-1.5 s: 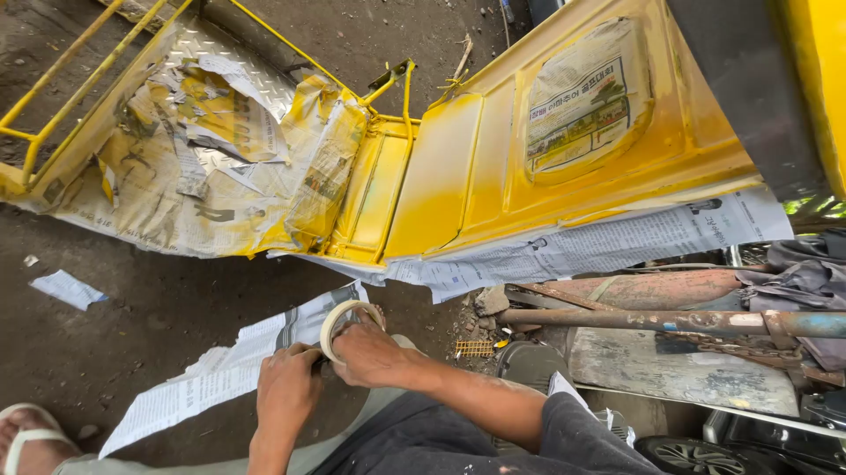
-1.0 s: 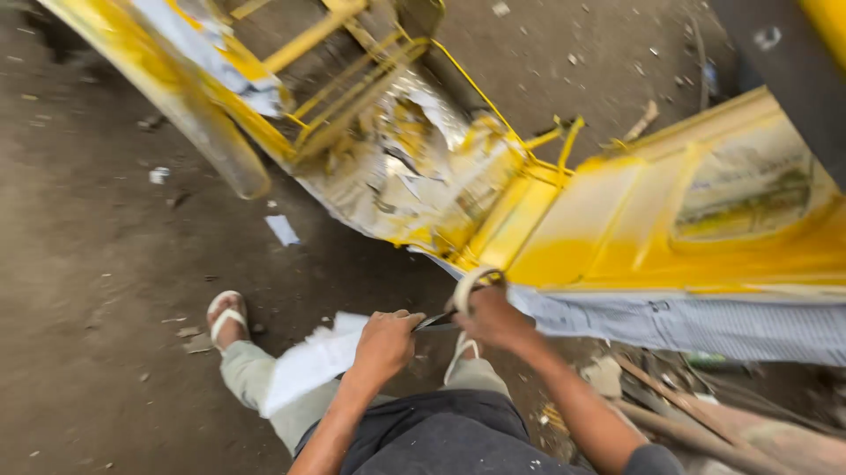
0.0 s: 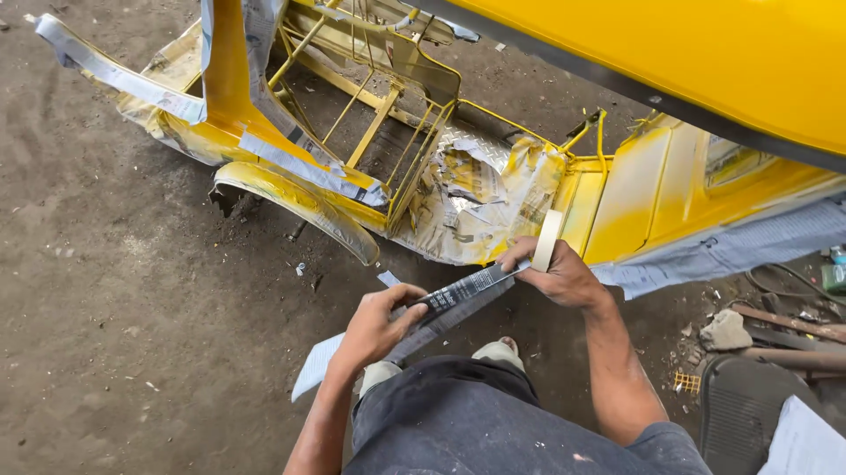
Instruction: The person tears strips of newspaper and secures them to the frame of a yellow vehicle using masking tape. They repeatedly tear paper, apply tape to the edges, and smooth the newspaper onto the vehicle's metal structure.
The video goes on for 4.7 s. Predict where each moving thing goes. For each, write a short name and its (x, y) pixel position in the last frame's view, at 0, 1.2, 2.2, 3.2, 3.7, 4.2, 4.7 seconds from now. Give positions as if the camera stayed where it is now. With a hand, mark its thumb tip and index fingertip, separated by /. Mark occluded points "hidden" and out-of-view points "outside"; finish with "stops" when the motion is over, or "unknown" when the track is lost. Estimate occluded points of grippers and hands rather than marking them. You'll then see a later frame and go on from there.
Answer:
masking tape roll: (547, 241) (511, 290) (393, 300) (173, 256) (4, 248) outside outside
newspaper sheet: (430, 309) (355, 341) (256, 406) (142, 329) outside outside outside
left hand: (424, 309)/(423, 297) (463, 316)/(457, 313) (357, 345)/(351, 344) (117, 333)/(113, 330) outside outside outside
right hand: (519, 277)/(510, 270) (472, 321)/(468, 310) (371, 345)/(359, 334) (157, 309)/(147, 305) outside outside outside

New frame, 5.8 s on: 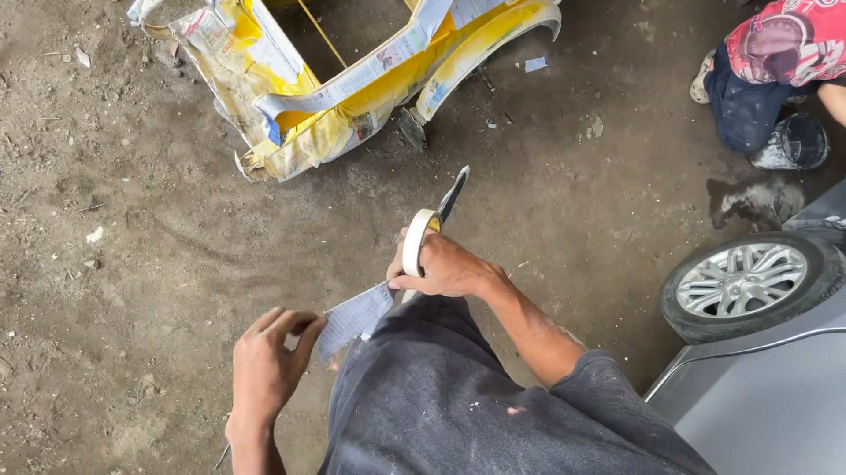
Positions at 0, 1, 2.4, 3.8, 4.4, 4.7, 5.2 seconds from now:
masking tape roll: (420, 241) (437, 232) (422, 180) (427, 189) (458, 176) (501, 146) (347, 267)
newspaper sheet: (364, 314) (380, 280) (386, 261) (324, 298) (323, 321) (201, 356) (293, 313)
torn newspaper strip: hidden hidden hidden (379, 204) (408, 209) (452, 172) (315, 261)
left hand: (322, 325)/(315, 317) (380, 269)/(372, 274) (362, 227)/(360, 216) (308, 294)/(298, 297) (302, 348)/(295, 336) (173, 416)/(168, 399) (295, 327)/(279, 295)
right hand: (394, 289)/(396, 283) (397, 287)/(395, 258) (382, 197)/(379, 189) (396, 192)/(390, 184) (429, 167)/(422, 157) (478, 129)/(476, 117) (341, 325)/(319, 298)

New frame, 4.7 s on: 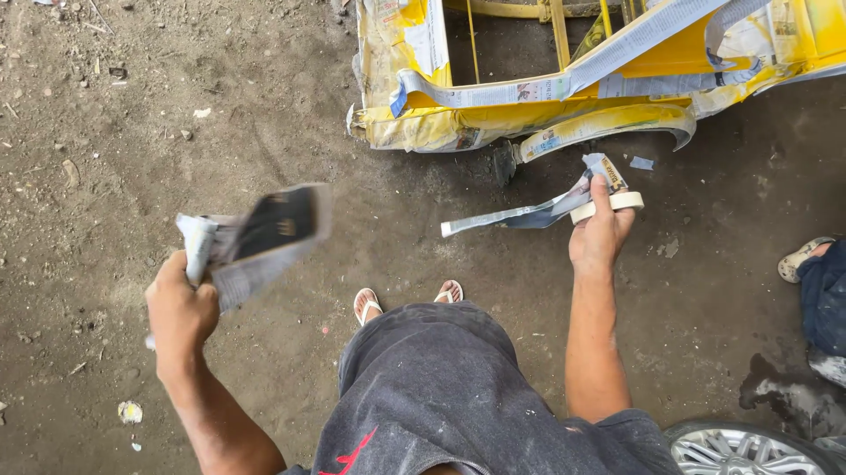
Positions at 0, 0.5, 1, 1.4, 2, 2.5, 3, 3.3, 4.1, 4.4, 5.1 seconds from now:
masking tape roll: (607, 206) (424, 234) (367, 217) (390, 148) hidden hidden hidden outside (205, 53) (195, 22) (174, 6)
newspaper sheet: (258, 244) (357, 248) (365, 272) (368, 215) hidden hidden outside hidden hidden hidden hidden
torn newspaper strip: (549, 207) (401, 214) (339, 205) (296, 161) (288, 43) (284, 18) outside outside (137, 41) (106, 11) outside
left hand: (211, 279)/(214, 263) (355, 260)/(358, 226) (336, 254)/(315, 218) (269, 185)/(268, 174) (290, 59)/(282, 61) (281, 4)/(270, 3) outside outside (129, 32)/(162, 25) outside/(144, 1) outside
right hand: (594, 181)/(597, 170) (392, 280)/(386, 248) (325, 248)/(324, 224) (357, 191)/(349, 171) unknown

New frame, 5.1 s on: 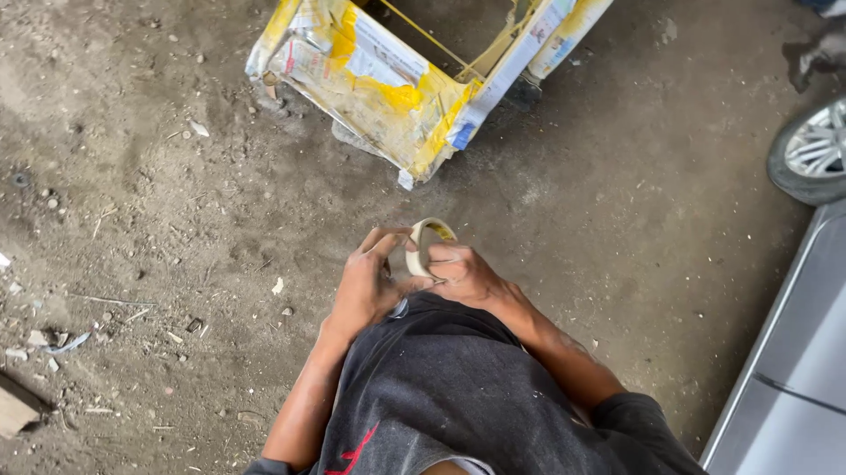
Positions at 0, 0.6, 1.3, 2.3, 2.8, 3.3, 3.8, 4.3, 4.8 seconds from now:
masking tape roll: (431, 248) (435, 255) (441, 250) (479, 234) (524, 191) (487, 204) (502, 190) stops
torn newspaper strip: (398, 309) (405, 311) (410, 319) (438, 313) (433, 295) (411, 256) (430, 230) (429, 234) (439, 232)
left hand: (433, 286)/(413, 247) (435, 287)/(413, 248) (421, 263)/(412, 249) (444, 261)/(438, 251) (436, 236)/(433, 236) (396, 202)/(393, 197) (426, 224)/(422, 213) (436, 231)/(428, 212) (445, 215)/(443, 207)
right hand: (424, 285)/(435, 278) (423, 298)/(435, 281) (427, 290)/(432, 281) (474, 254)/(467, 247) (542, 185)/(521, 190) (449, 226)/(463, 171) (451, 210)/(480, 151) (451, 216)/(473, 148) (447, 206)/(467, 163)

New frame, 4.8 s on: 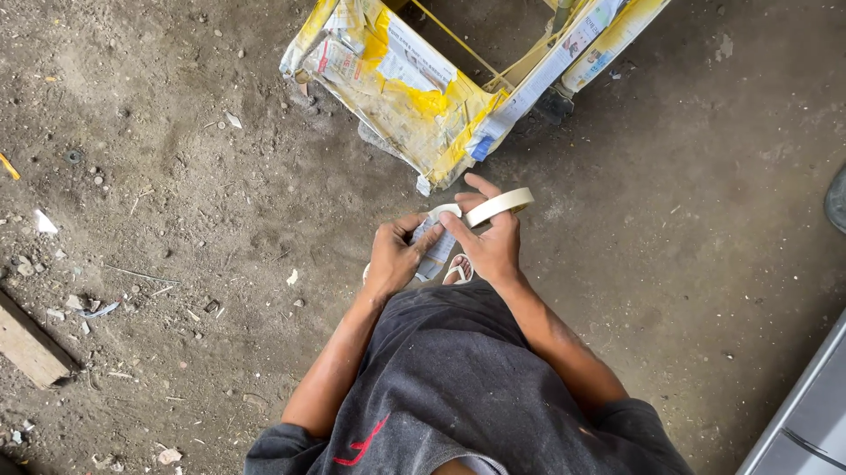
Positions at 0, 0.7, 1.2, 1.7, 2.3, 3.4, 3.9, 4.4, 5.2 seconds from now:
masking tape roll: (498, 207) (529, 203) (401, 235) (463, 235) (458, 198) (446, 200) (447, 199) (456, 200) (410, 207)
torn newspaper strip: (434, 245) (438, 232) (384, 205) (408, 238) (422, 197) (410, 172) (410, 171) (425, 185) (418, 182)
left hand: (440, 229)/(441, 220) (435, 213)/(431, 212) (388, 199)/(390, 199) (412, 198)/(413, 194) (425, 177)/(425, 174) (403, 161)/(406, 157) (419, 171)/(420, 179) (423, 159)/(427, 176) (401, 172)/(406, 171)
right hand: (443, 220)/(467, 177) (486, 204)/(497, 186) (368, 208)/(393, 185) (446, 212)/(450, 210) (438, 187)/(439, 187) (432, 181)/(429, 187) (430, 180)/(430, 183) (430, 201)/(437, 197) (387, 199)/(391, 196)

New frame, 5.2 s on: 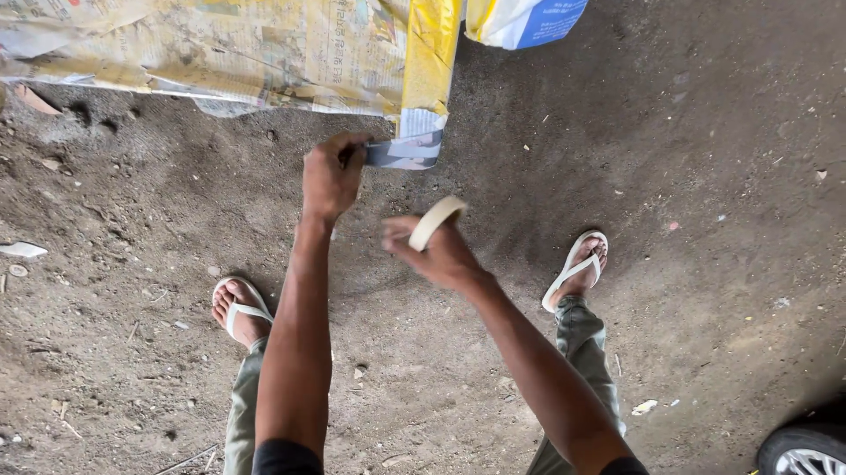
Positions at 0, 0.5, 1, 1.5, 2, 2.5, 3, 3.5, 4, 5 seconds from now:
masking tape roll: (438, 222) (469, 132) (471, 187) (467, 180) (477, 162) (476, 165) (463, 175) (464, 175) (463, 185) (447, 185)
torn newspaper strip: (408, 145) (421, 140) (418, 145) (421, 148) (417, 143) (423, 141) stops
left hand: (366, 151)/(371, 140) (414, 146)/(372, 76) (411, 196)/(399, 175) (410, 184)/(411, 171) (390, 173)/(378, 174) (416, 185)/(415, 172) (448, 202)/(438, 174) (443, 199)/(438, 186) (433, 189)/(431, 177) (423, 181)/(420, 173)
right hand: (387, 245)/(387, 223) (440, 165)/(441, 125) (426, 209)/(446, 202) (424, 202)/(424, 194) (419, 165)/(436, 168) (429, 179)/(441, 171) (434, 198)/(439, 179) (434, 204)/(439, 183) (431, 216)/(438, 191) (445, 194)/(444, 206)

